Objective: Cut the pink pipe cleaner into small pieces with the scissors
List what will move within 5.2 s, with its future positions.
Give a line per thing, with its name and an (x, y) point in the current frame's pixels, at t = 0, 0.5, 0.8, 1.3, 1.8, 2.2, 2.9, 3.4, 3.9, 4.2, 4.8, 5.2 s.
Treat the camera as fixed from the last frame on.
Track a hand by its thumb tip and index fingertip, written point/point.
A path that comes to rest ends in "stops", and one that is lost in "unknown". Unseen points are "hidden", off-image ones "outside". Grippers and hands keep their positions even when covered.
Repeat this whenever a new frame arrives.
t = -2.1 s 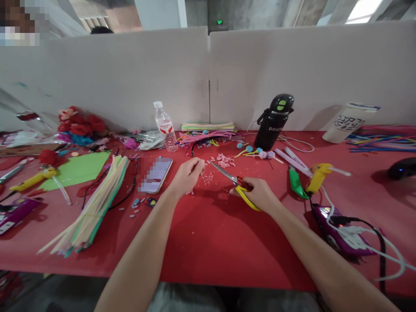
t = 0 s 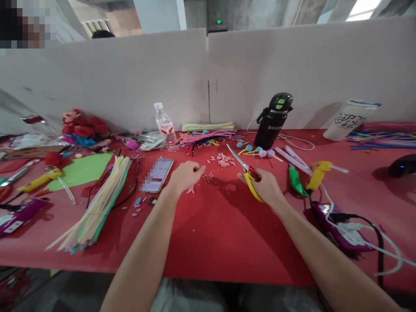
yellow-handled scissors: (247, 170) (247, 169) (246, 169) (246, 169) (246, 170) (246, 169) (246, 169) (245, 170) (244, 170) (244, 170) (241, 174) (241, 176)
short pink pipe cleaner piece: hidden hidden hidden hidden hidden hidden hidden (214, 160) (216, 170) (216, 166) (213, 161) (209, 160)
left hand: (204, 168)/(197, 175) (224, 164)/(226, 162) (224, 165)/(225, 164) (224, 165)/(224, 164) (225, 164)/(224, 163) (227, 162)/(225, 160) (223, 161)/(223, 160) (214, 162)/(214, 162) (212, 170)/(215, 168) (212, 167)/(215, 166) (213, 166)/(212, 163) (207, 159)/(206, 162)
right hand: (241, 178)/(255, 183) (242, 176)/(255, 182) (241, 177)/(255, 182) (242, 177)/(255, 182) (241, 178)/(256, 182) (241, 178)/(256, 182) (241, 178)/(256, 182) (241, 178)/(254, 182) (241, 179)/(255, 182) (241, 179)/(255, 182) (238, 182)/(253, 185) (236, 185)/(250, 186)

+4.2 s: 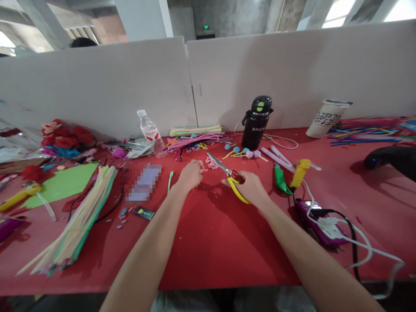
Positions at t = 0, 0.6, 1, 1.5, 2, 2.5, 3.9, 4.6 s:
yellow-handled scissors: (230, 173) (227, 178) (227, 180) (224, 183) (224, 183) (225, 182) (225, 185) (228, 178)
short pink pipe cleaner piece: (204, 171) (198, 167) (194, 167) (193, 167) (193, 167) (194, 166) (197, 164) (193, 164)
left hand: (200, 172)/(203, 171) (197, 172)/(198, 168) (191, 166)/(192, 168) (190, 166)/(192, 170) (190, 165)/(193, 170) (190, 165)/(192, 172) (195, 166)/(197, 175) (189, 164)/(192, 169)
right hand: (227, 183)/(241, 185) (224, 186)/(239, 188) (222, 189)/(236, 189) (219, 193)/(234, 192) (219, 194)/(236, 193) (219, 193)/(236, 191) (223, 191)/(235, 193) (222, 187)/(236, 189)

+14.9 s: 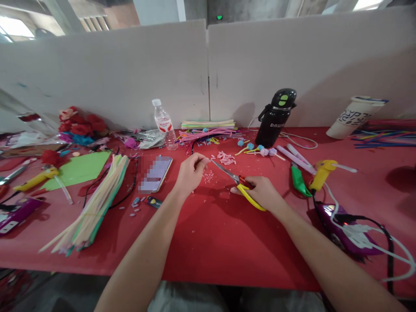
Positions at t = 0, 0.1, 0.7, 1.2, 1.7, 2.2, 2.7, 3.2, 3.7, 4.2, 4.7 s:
short pink pipe cleaner piece: (211, 160) (210, 160) (210, 160) (209, 160) (209, 160) (209, 159) (209, 160) (193, 183) hidden hidden hidden
left hand: (207, 160)/(207, 165) (207, 160)/(207, 165) (208, 159)/(207, 167) (207, 158)/(206, 167) (207, 158)/(205, 168) (207, 158)/(205, 168) (207, 159)/(205, 169) (197, 178)/(187, 187) (197, 158)/(191, 167) (210, 156)/(207, 157) (209, 158)/(207, 158)

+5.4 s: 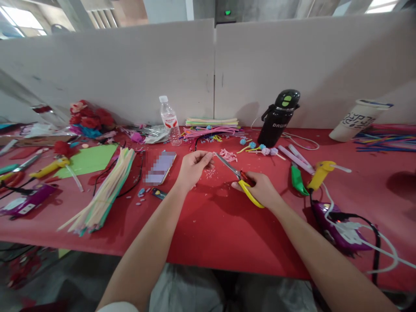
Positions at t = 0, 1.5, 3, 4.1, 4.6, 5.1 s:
short pink pipe cleaner piece: (214, 154) (216, 155) (209, 156) (208, 161) stops
left hand: (211, 154)/(212, 159) (215, 158)/(215, 161) (207, 157)/(206, 163) stops

